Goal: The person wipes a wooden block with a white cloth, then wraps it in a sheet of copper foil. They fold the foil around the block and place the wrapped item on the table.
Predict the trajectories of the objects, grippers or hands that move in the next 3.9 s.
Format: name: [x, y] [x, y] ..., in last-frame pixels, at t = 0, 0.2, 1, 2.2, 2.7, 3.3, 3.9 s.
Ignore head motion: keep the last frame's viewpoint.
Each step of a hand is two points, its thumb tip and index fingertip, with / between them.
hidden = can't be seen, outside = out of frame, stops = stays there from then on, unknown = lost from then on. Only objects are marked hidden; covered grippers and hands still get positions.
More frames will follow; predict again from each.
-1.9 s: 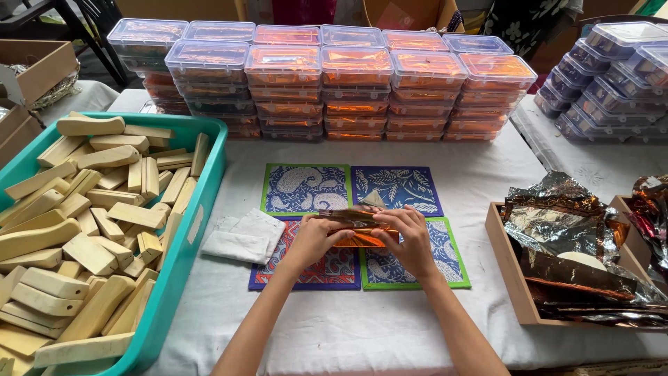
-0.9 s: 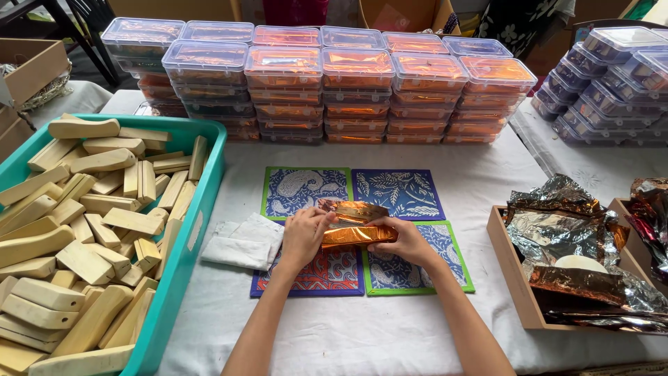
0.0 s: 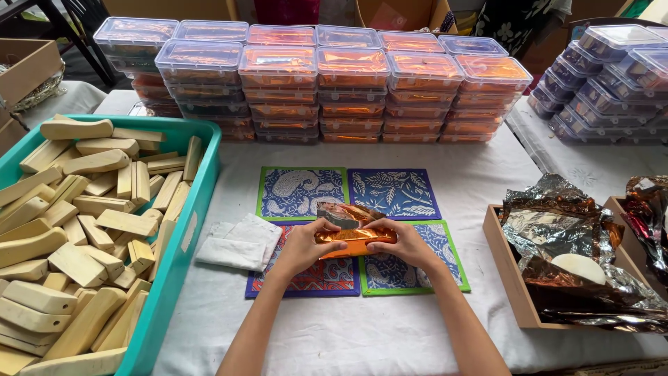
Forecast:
copper foil-wrapped bundle: [353, 236] [352, 235] [353, 231] [353, 233] [354, 233] [360, 237] [361, 218]
left hand: [346, 247]/[336, 232] [345, 237]/[336, 228] [341, 233]/[329, 216] [344, 232]/[331, 232] [339, 253]/[324, 230] [348, 256]/[336, 233] [353, 234]/[336, 214]
right hand: [367, 248]/[365, 229] [367, 241]/[365, 227] [367, 254]/[371, 224] [369, 235]/[373, 221] [369, 244]/[379, 223] [378, 241]/[378, 229] [395, 223]/[389, 200]

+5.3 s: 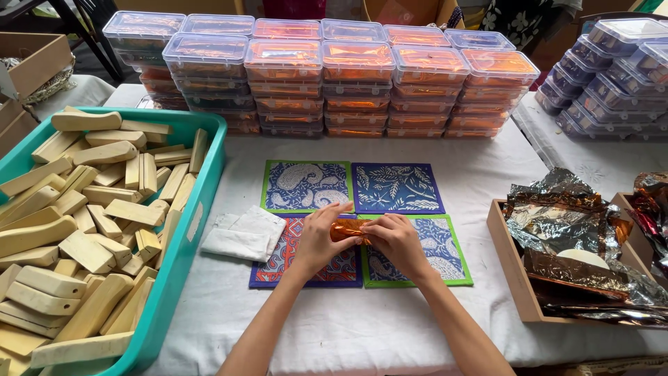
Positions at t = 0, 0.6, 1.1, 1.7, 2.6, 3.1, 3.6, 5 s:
copper foil-wrapped bundle: [353, 230] [363, 232] [372, 234] [371, 231] [367, 230] [365, 228] [357, 226] [280, 169]
left hand: [359, 240]/[351, 203] [351, 234]/[345, 232] [366, 249]/[366, 233] [349, 238]/[359, 222] [352, 243]/[341, 212] [349, 242]/[346, 218] [339, 228]/[333, 218] [265, 168]/[220, 166]
right hand: [368, 238]/[364, 229] [380, 232]/[378, 227] [379, 234]/[380, 232] [380, 225]/[382, 225] [377, 247]/[375, 220] [377, 241]/[376, 217] [381, 218]/[382, 196] [380, 217]/[385, 199]

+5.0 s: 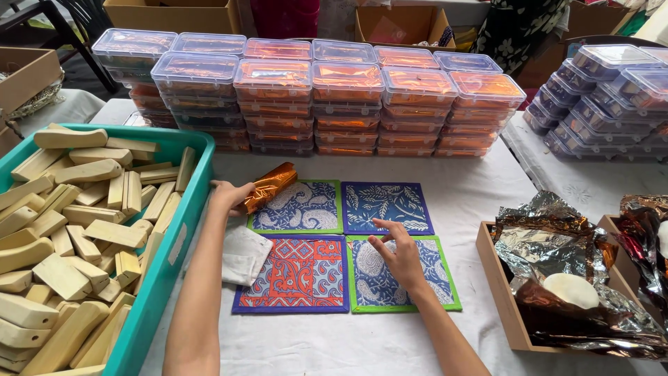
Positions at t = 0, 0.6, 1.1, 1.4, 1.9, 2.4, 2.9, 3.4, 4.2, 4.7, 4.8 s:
pale wooden block: [21, 329] [21, 329] [21, 329] [21, 329] [21, 329] [21, 329] [21, 329] [27, 310] [128, 234] [336, 262] [347, 254]
pale wooden block: [28, 309] [28, 309] [28, 309] [28, 309] [28, 309] [28, 309] [28, 309] [8, 301] [99, 257] [354, 248] [351, 239]
long curved wooden block: [21, 257] [21, 257] [21, 257] [21, 257] [21, 257] [12, 253] [10, 241] [3, 261] stops
left hand: [252, 186]/[207, 184] [246, 193]/[202, 186] [368, 271]/[350, 236] [358, 282]/[353, 253] [143, 220]/[120, 205] [21, 257]/outside [12, 244]/outside outside/[28, 277] [96, 265]/[105, 235] [342, 261]/[336, 242] [345, 259]/[339, 236]
right hand: [368, 239]/[374, 221] [367, 243]/[372, 222] [369, 245]/[372, 225] [362, 256]/[364, 233] [356, 259]/[361, 234] [356, 260]/[362, 234] [355, 259]/[360, 234] [356, 258]/[361, 232] [355, 257]/[361, 232] [383, 226]/[375, 223] [385, 226]/[378, 219]

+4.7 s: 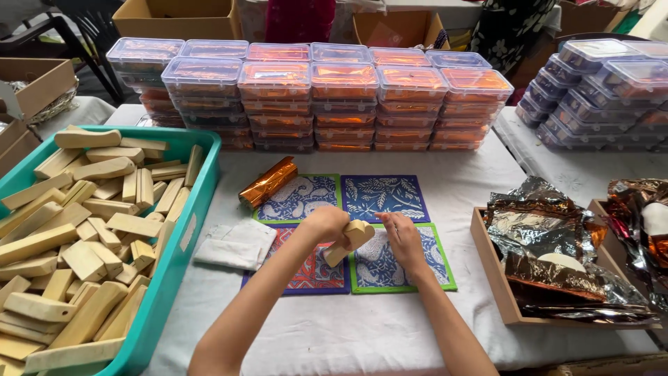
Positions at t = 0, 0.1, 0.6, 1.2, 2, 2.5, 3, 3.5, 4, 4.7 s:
white cloth: [235, 245] [235, 245] [235, 245] [235, 245] [333, 265] [370, 242] [349, 240] [346, 257] [377, 225] [376, 232]
pale wooden block: [339, 251] [350, 244] [352, 242] [359, 243] [363, 245] hidden hidden hidden [374, 236] [355, 226]
pale wooden block: [356, 233] [352, 225] [342, 215] [345, 231] [340, 233] stops
left hand: [345, 250]/[339, 233] [349, 249]/[342, 228] [340, 233]/[330, 216] [326, 233]/[319, 226] [348, 250]/[337, 236] [355, 255]/[358, 239] [326, 218]/[322, 208] [330, 221]/[326, 208] [381, 273]/[364, 225] [345, 230]/[340, 209]
right hand: [383, 216]/[377, 214] [385, 215]/[379, 210] [357, 255]/[358, 224] [364, 253]/[365, 224] [350, 265]/[348, 246] [394, 217]/[392, 220] [348, 253]/[348, 233] [346, 265]/[354, 240] [389, 218]/[368, 224] [384, 217]/[373, 223]

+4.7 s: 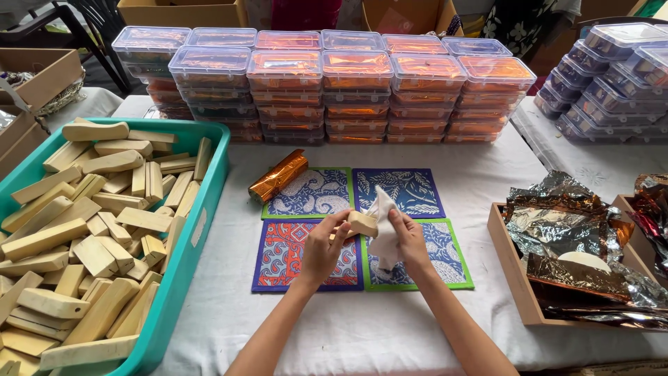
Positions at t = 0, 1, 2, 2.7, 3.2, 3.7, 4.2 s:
white cloth: [384, 230] [379, 230] [367, 231] [390, 228] [404, 218] [381, 230] [396, 224]
pale wooden block: [363, 223] [355, 215] [349, 213] [369, 231] [398, 250] [389, 240] [380, 230]
left hand: [352, 228]/[347, 207] [362, 236]/[334, 198] [375, 254]/[342, 204] [369, 240]/[358, 221] [399, 276]/[396, 252] [386, 260]/[353, 215] [360, 227]/[360, 211]
right hand: [392, 213]/[381, 219] [385, 218]/[374, 217] [373, 223]/[362, 215] [398, 209]/[387, 213] [419, 210]/[400, 207] [388, 224]/[378, 214] [404, 213]/[395, 211]

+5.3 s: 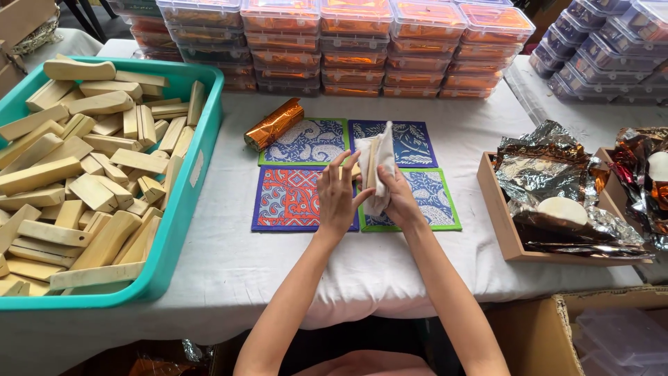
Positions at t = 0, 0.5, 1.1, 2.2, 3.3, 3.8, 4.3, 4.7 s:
white cloth: [378, 162] [377, 169] [403, 155] [417, 148] [409, 147] [380, 165] [383, 165] [396, 158]
pale wooden block: [372, 167] [367, 179] [396, 179] [398, 186] [392, 183] [380, 167] [382, 177] [369, 161]
pale wooden block: [353, 171] [353, 171] [353, 171] [353, 171] [353, 171] [353, 171] [342, 170] [378, 177]
left hand: [379, 193]/[356, 152] [363, 175]/[351, 152] [395, 215]/[390, 188] [394, 211]/[392, 189] [385, 204]/[370, 194] [375, 191]/[356, 152] [343, 183]/[337, 166] [378, 194]/[370, 171]
right hand: [382, 165]/[372, 157] [384, 168]/[377, 171] [418, 159]/[395, 155] [420, 159]/[403, 160] [412, 158]/[398, 157] [381, 165]/[368, 163] [397, 179]/[393, 162] [422, 155]/[392, 149]

